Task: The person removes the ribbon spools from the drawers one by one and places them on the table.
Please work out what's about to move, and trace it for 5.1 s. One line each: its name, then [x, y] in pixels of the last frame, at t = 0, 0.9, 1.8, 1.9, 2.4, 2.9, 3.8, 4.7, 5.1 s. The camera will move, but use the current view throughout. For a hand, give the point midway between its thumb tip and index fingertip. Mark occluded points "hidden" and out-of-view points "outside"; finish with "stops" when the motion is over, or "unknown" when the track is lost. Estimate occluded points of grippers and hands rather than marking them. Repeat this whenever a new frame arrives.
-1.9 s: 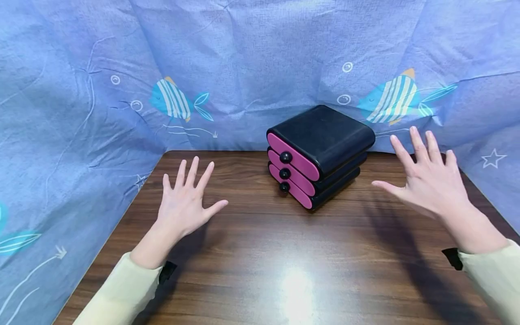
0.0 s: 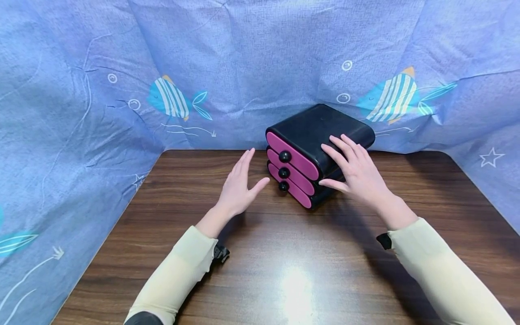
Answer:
pink top drawer with black knob: [291, 155] [291, 155] [292, 156] [292, 156] [290, 158] [285, 162] [276, 169] [271, 173] [273, 173]
pale pink ribbon spool: hidden hidden hidden hidden hidden [302, 160] [287, 172] [278, 180] [278, 181]
green ribbon spool: hidden hidden hidden hidden hidden [288, 146] [277, 152] [268, 156] [269, 157]
left hand: [261, 163] [284, 156] [287, 157] [287, 157] [285, 158] [276, 165] [254, 178] [246, 190] [240, 188]

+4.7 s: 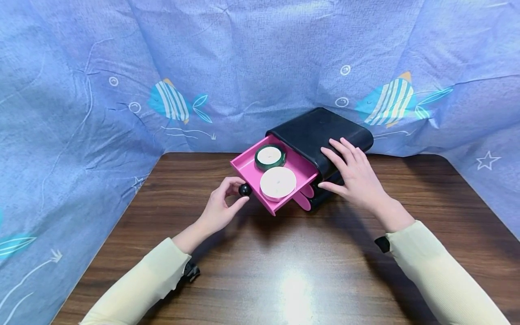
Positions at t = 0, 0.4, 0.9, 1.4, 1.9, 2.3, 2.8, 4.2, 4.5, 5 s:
pale pink ribbon spool: [278, 182] [278, 183] [278, 183] [278, 183] [278, 183] [278, 184] [280, 184] [248, 167] [228, 167] [207, 173]
left hand: [246, 192] [240, 190] [250, 167] [276, 173] [279, 180] [283, 185] [285, 187] [251, 166] [230, 166] [209, 172]

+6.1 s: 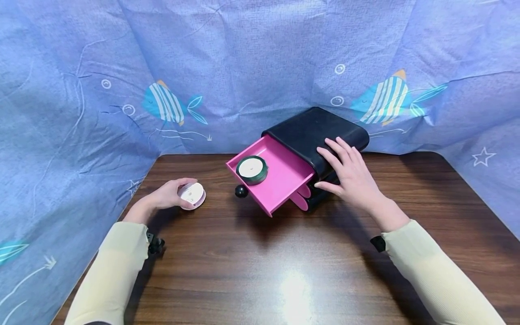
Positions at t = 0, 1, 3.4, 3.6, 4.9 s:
green ribbon spool: [252, 170] [252, 170] [259, 175] stops
left hand: [193, 195] [195, 186] [263, 171] [264, 174] [267, 173]

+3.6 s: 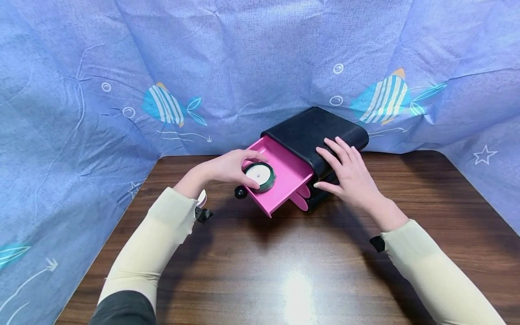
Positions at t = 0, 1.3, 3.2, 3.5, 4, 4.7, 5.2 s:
green ribbon spool: [260, 176] [262, 174] [197, 183] [200, 188] [207, 192] [214, 195] [213, 199]
left hand: [263, 174] [266, 174] [202, 183] [205, 189] [212, 192] [218, 195] [217, 197]

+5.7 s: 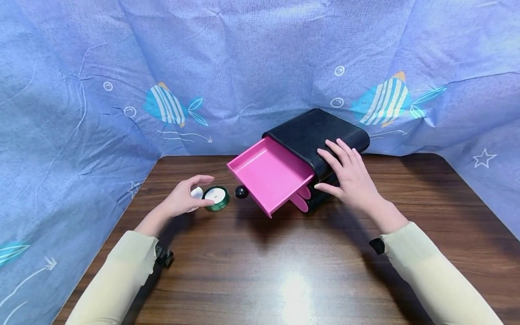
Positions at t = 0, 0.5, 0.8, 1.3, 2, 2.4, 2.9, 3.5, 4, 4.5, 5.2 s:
pink top drawer with black knob: [270, 176] [270, 176] [270, 176] [270, 177] [272, 172] [277, 168] [284, 165] [288, 161] stops
pink middle drawer with black knob: [305, 192] [305, 192] [305, 192] [305, 192] [305, 192] [305, 192] [305, 192] [305, 192] [305, 192] [288, 179] [284, 181]
left hand: [212, 191] [219, 193] [232, 195] [240, 194] [248, 182] [261, 172] [276, 164] [280, 161] [277, 174] [281, 177] [276, 181]

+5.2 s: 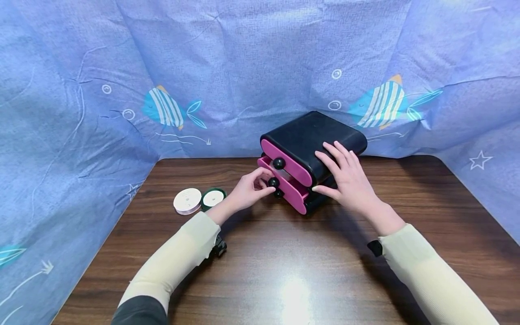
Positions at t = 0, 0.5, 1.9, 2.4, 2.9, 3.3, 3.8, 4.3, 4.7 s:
pink middle drawer with black knob: [282, 183] [276, 187] [269, 194] stops
cream ribbon spool: hidden [273, 174] [261, 183] [261, 183] [261, 183] [261, 183] [262, 185] [262, 184] [260, 178]
left hand: [274, 183] [263, 191] [246, 204] [238, 185] [257, 177] [264, 178] [269, 185] [268, 186] [265, 178]

